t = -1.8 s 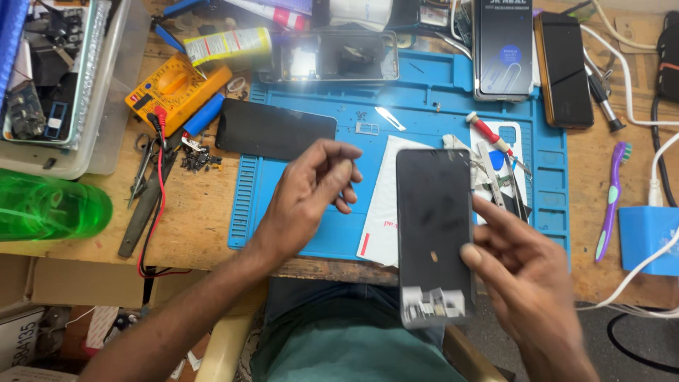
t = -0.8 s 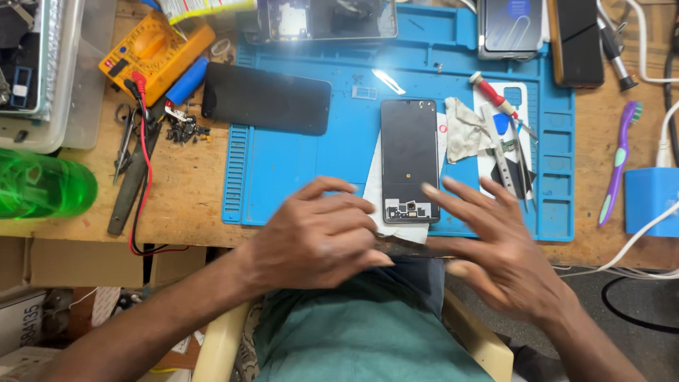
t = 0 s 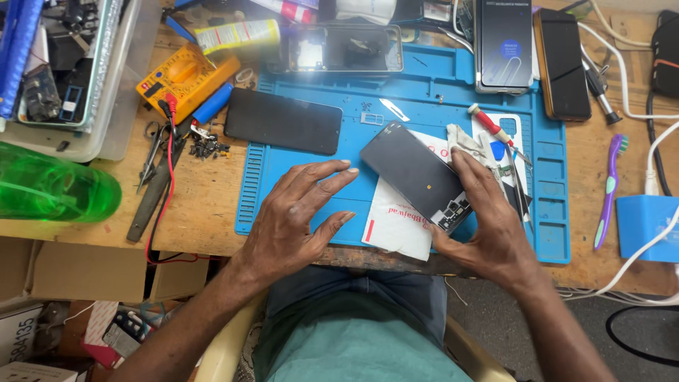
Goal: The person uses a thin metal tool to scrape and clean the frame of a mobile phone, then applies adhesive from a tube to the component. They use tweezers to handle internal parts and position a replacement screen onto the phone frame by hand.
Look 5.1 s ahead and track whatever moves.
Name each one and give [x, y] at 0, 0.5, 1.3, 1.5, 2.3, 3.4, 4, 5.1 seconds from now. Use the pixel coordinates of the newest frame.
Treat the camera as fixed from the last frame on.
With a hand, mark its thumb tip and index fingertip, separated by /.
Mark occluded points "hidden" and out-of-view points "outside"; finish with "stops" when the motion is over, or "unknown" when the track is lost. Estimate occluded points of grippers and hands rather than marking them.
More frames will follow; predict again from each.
yellow glue tube: [238, 37] [238, 37] [238, 37] [238, 37] [286, 35] [403, 260] [404, 273] [588, 255]
small blue glue cap: hidden hidden hidden hidden hidden [356, 254] [365, 273] [396, 126]
left hand: [350, 217]/[353, 174] [290, 193]/[288, 182] [184, 90]/[166, 43] [148, 6]/outside [267, 13]/outside [367, 276]/[369, 224] [376, 286]/[382, 260] [376, 161]/[391, 128]
right hand: [431, 232]/[453, 154] [522, 158]/[526, 131] [514, 108]/[518, 95] [530, 109]/[535, 97] [577, 106]/[577, 88] [426, 270]/[418, 248] [421, 297]/[425, 247] [580, 253]/[589, 249]

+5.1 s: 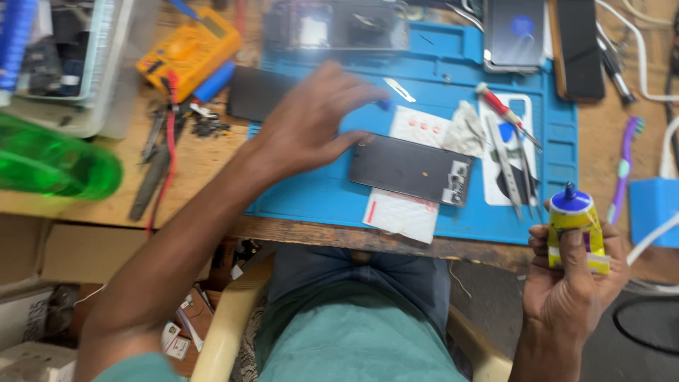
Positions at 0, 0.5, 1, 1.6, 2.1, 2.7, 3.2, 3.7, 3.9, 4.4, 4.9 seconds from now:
yellow glue tube: [575, 231] [573, 202] [581, 207] [541, 158] [532, 157] [531, 157] [531, 159] [540, 167] [533, 163] [533, 164] [538, 170]
small blue glue cap: [383, 104] [381, 97] [416, 109] [462, 124] [459, 125] [459, 127] [458, 129] [456, 131] [457, 131] [457, 133] [458, 139]
left hand: [364, 141]/[378, 106] [363, 164]/[380, 128] [385, 94]/[386, 98] [453, 124]/[465, 125] [450, 126]/[462, 125] [450, 129]/[464, 129] [448, 131]/[462, 128] [447, 130]/[461, 130] [447, 130]/[460, 130] [444, 132]/[461, 131] [450, 139]/[463, 138]
right hand: [568, 228]/[577, 225] [569, 202]/[585, 194] [564, 206]/[586, 201] [542, 156]/[534, 143] [533, 157]/[527, 142] [531, 159]/[524, 145] [532, 162]/[524, 148] [538, 168]/[538, 151] [532, 164]/[528, 148] [531, 166]/[528, 149] [531, 171]/[538, 152]

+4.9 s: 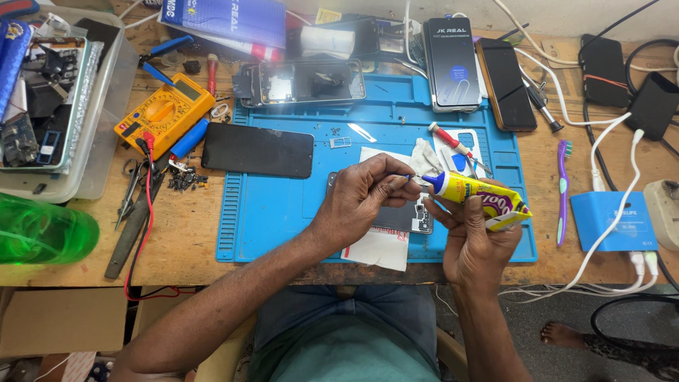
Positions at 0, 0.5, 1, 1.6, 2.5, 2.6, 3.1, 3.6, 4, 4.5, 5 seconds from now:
yellow glue tube: [481, 196] [525, 199] [544, 164] [545, 165] [423, 171] [420, 168] [401, 146] stops
small blue glue cap: [407, 177] hidden hidden hidden hidden hidden [476, 118] [448, 122] [450, 122] stops
left hand: [401, 178]/[413, 176] [408, 186]/[418, 178] [388, 127]/[387, 124] [397, 125]/[401, 120] [436, 158]/[446, 165] [431, 155]/[442, 161] [417, 153]/[423, 117] [417, 162]/[413, 142] [416, 161]/[412, 142] [418, 163]/[410, 152] [419, 164]/[413, 150]
right hand: [474, 198]/[478, 182] [515, 203]/[533, 182] [530, 190]/[586, 159] [533, 181]/[560, 163] [446, 179]/[439, 161] [442, 176]/[433, 159] [465, 130]/[472, 113] [457, 122]/[453, 113] [459, 125]/[457, 118] stops

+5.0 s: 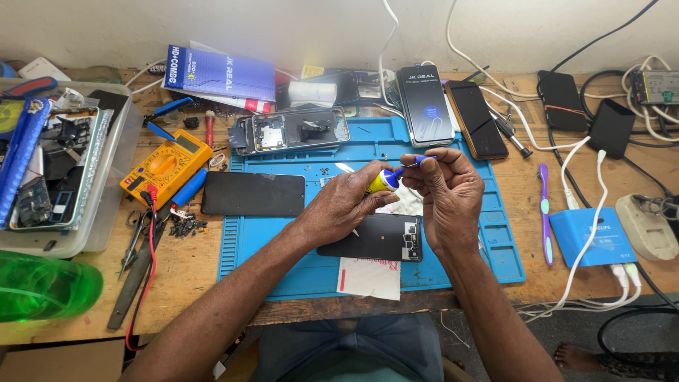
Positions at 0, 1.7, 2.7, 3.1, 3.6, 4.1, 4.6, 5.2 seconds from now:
black phone frame with exposed components: [370, 236] [370, 236] [362, 235] [360, 230] [358, 228] [358, 229] stops
yellow glue tube: [379, 183] hidden [174, 111] hidden hidden hidden hidden hidden
thin metal tweezers: hidden [451, 203] [528, 204] [464, 236] [448, 242] [441, 244] [441, 248] [439, 260]
right hand: [428, 163]/[426, 155] [447, 232]/[449, 216] [506, 210]/[510, 203] [425, 232]/[434, 220] [410, 236]/[414, 229] [407, 237]/[411, 228] [406, 238]/[408, 228] [401, 242]/[406, 234]

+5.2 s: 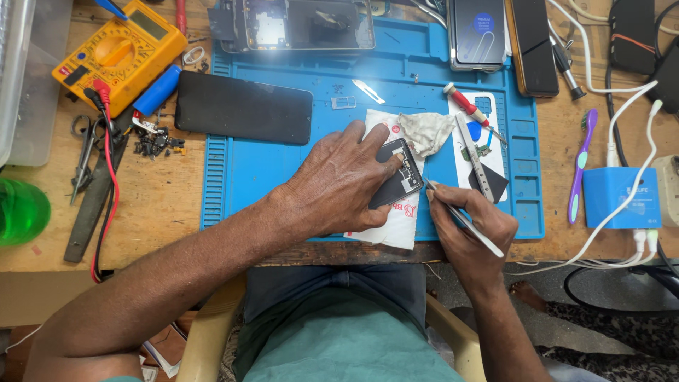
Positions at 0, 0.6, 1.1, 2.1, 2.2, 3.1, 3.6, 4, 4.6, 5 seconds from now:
black phone frame with exposed components: [378, 181] [379, 183] [379, 184] [376, 189] [376, 188] [375, 189] [376, 191] [375, 191] [374, 193] [368, 196]
thin metal tweezers: [466, 221] [470, 208] [469, 204] [474, 215] [473, 213] [463, 193] [460, 190] [448, 197] [445, 200] [451, 201]
left hand: [378, 210]/[386, 161] [380, 211]/[390, 163] [379, 212]/[391, 168] [380, 222]/[397, 170] [381, 223]/[398, 170] [378, 223]/[398, 169] [378, 224]/[397, 172] [379, 223]/[396, 175] [384, 222]/[398, 174] [353, 242]/[353, 169]
right hand: [429, 196]/[439, 190] [429, 187]/[439, 182] [431, 183]/[437, 180] [437, 193]/[441, 180] [436, 192]/[440, 179] [428, 175]/[432, 162] [425, 171]/[428, 155] [416, 172]/[417, 158] stops

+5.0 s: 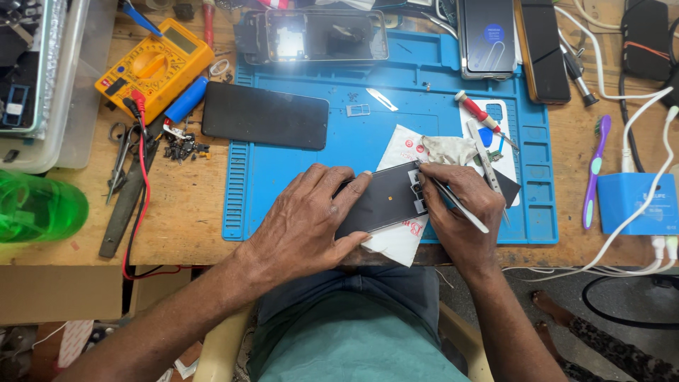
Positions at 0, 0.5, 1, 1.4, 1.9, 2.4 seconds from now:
thin metal tweezers: [458, 206] [462, 205] [456, 210] [473, 199] [494, 183] [540, 164]
right hand: [423, 180]/[425, 166] [424, 181]/[426, 168] [421, 183]/[422, 171] [437, 174]/[440, 165] [466, 210]/[489, 214] [531, 191]/[550, 194]

